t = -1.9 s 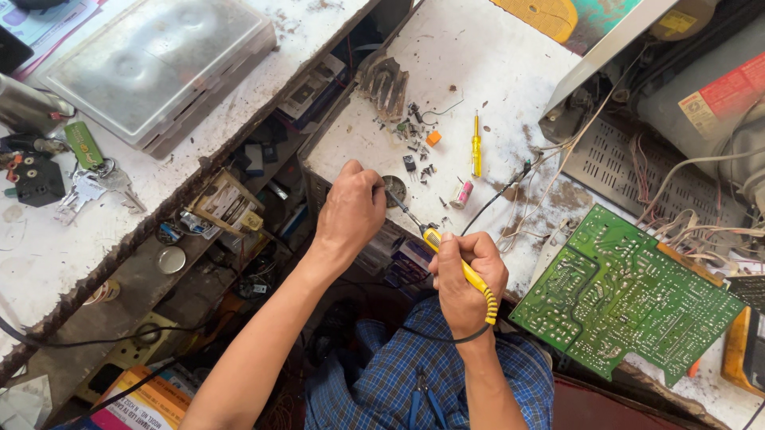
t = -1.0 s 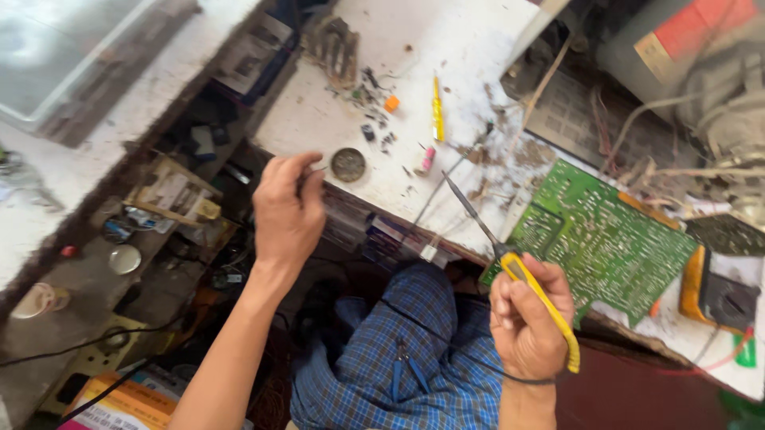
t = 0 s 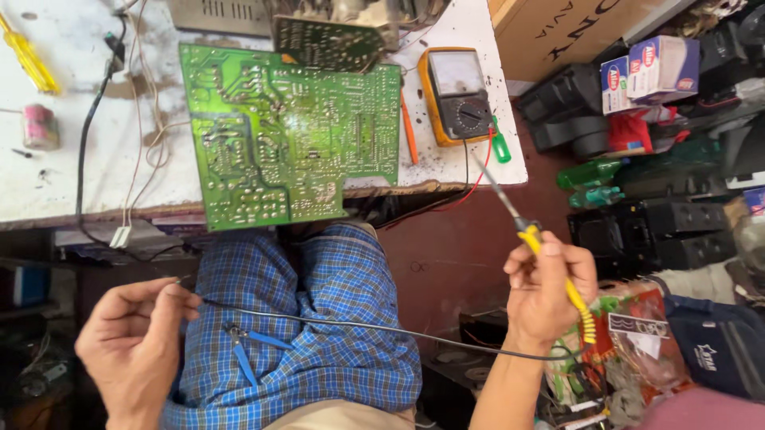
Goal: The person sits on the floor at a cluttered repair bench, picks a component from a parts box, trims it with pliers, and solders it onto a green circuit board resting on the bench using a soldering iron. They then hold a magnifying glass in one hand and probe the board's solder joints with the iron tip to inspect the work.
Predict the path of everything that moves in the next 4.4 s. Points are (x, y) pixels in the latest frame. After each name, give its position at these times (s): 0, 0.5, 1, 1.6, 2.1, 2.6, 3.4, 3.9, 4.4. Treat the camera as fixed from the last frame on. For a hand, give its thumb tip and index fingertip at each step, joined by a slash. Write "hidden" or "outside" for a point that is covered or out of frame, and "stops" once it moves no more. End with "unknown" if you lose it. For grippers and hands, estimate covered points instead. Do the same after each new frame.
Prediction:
yellow soldering iron: (537, 245) (491, 229) (482, 222) (489, 224) (488, 224) (469, 239) (375, 273) stops
left hand: (172, 287)/(171, 283) (195, 278)/(192, 274) (207, 278)/(205, 274) (215, 278)/(213, 272) (218, 275)/(218, 270) (262, 229)/(256, 223) (272, 201)/(266, 203) stops
right hand: (553, 246)/(548, 244) (492, 225)/(491, 220) (484, 220)/(483, 216) (491, 223)/(492, 217) (492, 225)/(493, 220) (479, 242)/(482, 234) (375, 275)/(380, 263) stops

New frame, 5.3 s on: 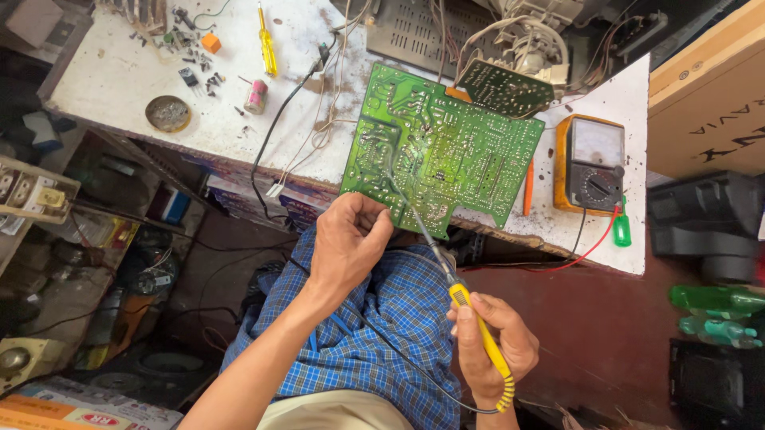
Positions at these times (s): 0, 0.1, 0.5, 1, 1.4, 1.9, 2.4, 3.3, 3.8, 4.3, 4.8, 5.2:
yellow soldering iron: (464, 302) (467, 302) (463, 302) (452, 294) (450, 296) (449, 293) (451, 292) (458, 301) (463, 303) (480, 293) (515, 307) (480, 296)
left hand: (386, 213)/(380, 216) (382, 212)/(376, 214) (388, 212)/(382, 210) (389, 217)/(382, 214) (388, 218)/(381, 214) (389, 218)/(382, 212) (388, 218)/(383, 212) (385, 216)/(381, 209) (385, 216)/(382, 211) (428, 293)/(425, 290) (426, 297)/(422, 294) (429, 302)/(430, 295)
right hand: (466, 307)/(472, 298) (470, 307)/(476, 298) (467, 308)/(471, 299) (454, 300)/(459, 291) (453, 301)/(459, 292) (451, 298)/(456, 290) (455, 298)/(459, 290) (461, 307)/(468, 298) (466, 312)/(474, 302) (437, 303)/(452, 291) (496, 316)/(494, 312) (448, 303)/(457, 299)

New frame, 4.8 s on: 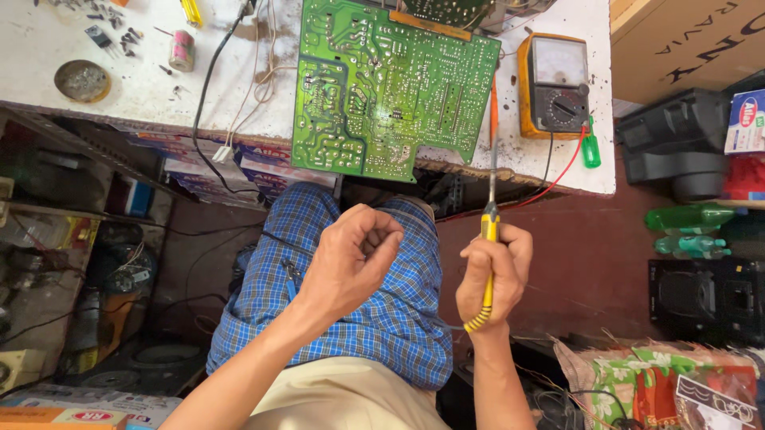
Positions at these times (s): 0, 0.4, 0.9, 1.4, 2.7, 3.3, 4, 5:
yellow soldering iron: (489, 233) (453, 227) (425, 230) (293, 181) (153, 67) (157, 109) (154, 105) (173, 98)
left hand: (398, 237)/(394, 235) (402, 240)/(402, 234) (374, 247)/(371, 240) (221, 228)/(219, 208) (49, 61)/(44, 61) (49, 64)/(47, 66) (49, 64)/(49, 69) (33, 57)/(32, 55)
right hand: (471, 245)/(469, 242) (422, 240)/(430, 234) (396, 241)/(402, 236) (271, 209)/(273, 198) (142, 94)/(139, 81) (158, 105)/(158, 95) (153, 95)/(157, 93) (175, 91)/(179, 93)

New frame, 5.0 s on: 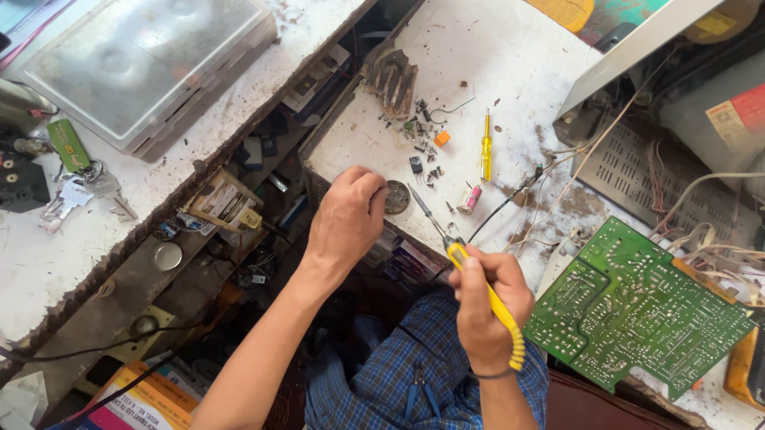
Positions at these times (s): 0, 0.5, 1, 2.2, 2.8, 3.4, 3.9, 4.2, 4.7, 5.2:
yellow soldering iron: (463, 260) (538, 385) outside outside outside outside outside outside outside outside
left hand: (383, 190)/(382, 187) (459, 269)/(457, 259) (530, 329)/(529, 321) (548, 344)/(546, 335) (542, 340)/(537, 331) (543, 344)/(537, 335) (537, 341)/(532, 331) (518, 321)/(520, 320) (532, 362)/(526, 357) (564, 375)/(559, 372)
right hand: (471, 260)/(467, 256) (549, 392)/(554, 379) outside outside outside outside outside outside outside outside

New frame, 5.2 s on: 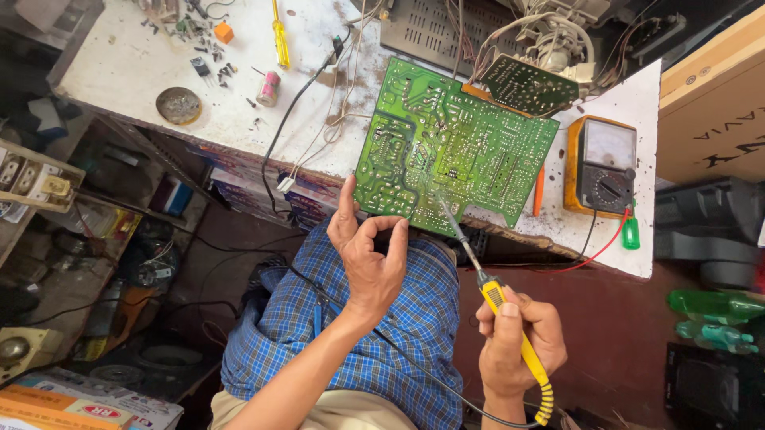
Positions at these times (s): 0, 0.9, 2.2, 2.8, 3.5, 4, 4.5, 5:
yellow soldering iron: (497, 299) (476, 284) (468, 287) (468, 287) (467, 286) (472, 289) (465, 292) (463, 292)
right hand: (510, 301)/(506, 303) (487, 281)/(480, 284) (474, 286)/(471, 284) (476, 286)/(473, 281) (475, 286)/(472, 283) (480, 288)/(477, 284) (474, 292)/(471, 288) (470, 292)/(472, 287)

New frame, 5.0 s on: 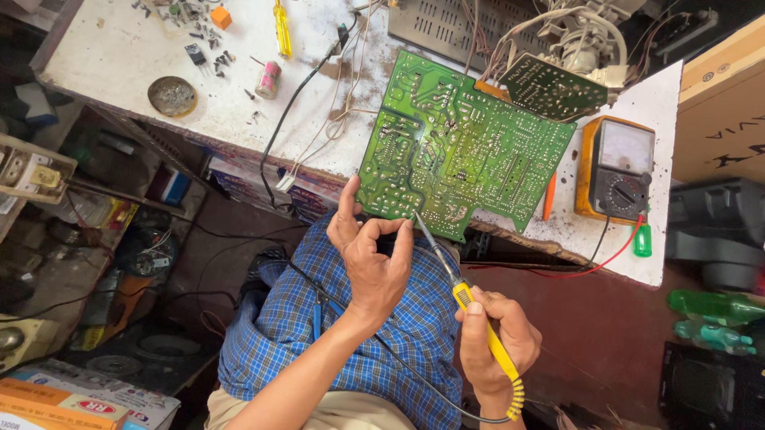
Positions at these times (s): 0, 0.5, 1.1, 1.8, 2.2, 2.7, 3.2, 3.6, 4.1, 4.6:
yellow soldering iron: (467, 300) (467, 302) (424, 302) (50, 41) (60, 32) (71, 23) (82, 14) stops
blue-handled cutting pliers: hidden hidden hidden (306, 318) (306, 318) (306, 318) (341, 301) (426, 293) (423, 264) (419, 251)
left hand: (409, 228)/(403, 232) (409, 228)/(403, 230) (375, 244)/(363, 226) (60, 68)/(38, 43) unknown
right hand: (475, 301)/(477, 296) (476, 303)/(475, 297) (419, 315)/(436, 296) (322, 274)/(324, 267) (368, 209)/(380, 192) (364, 198)/(374, 182) (364, 306)/(357, 288) (437, 301)/(415, 277) (424, 261)/(402, 269) (424, 245)/(401, 264)

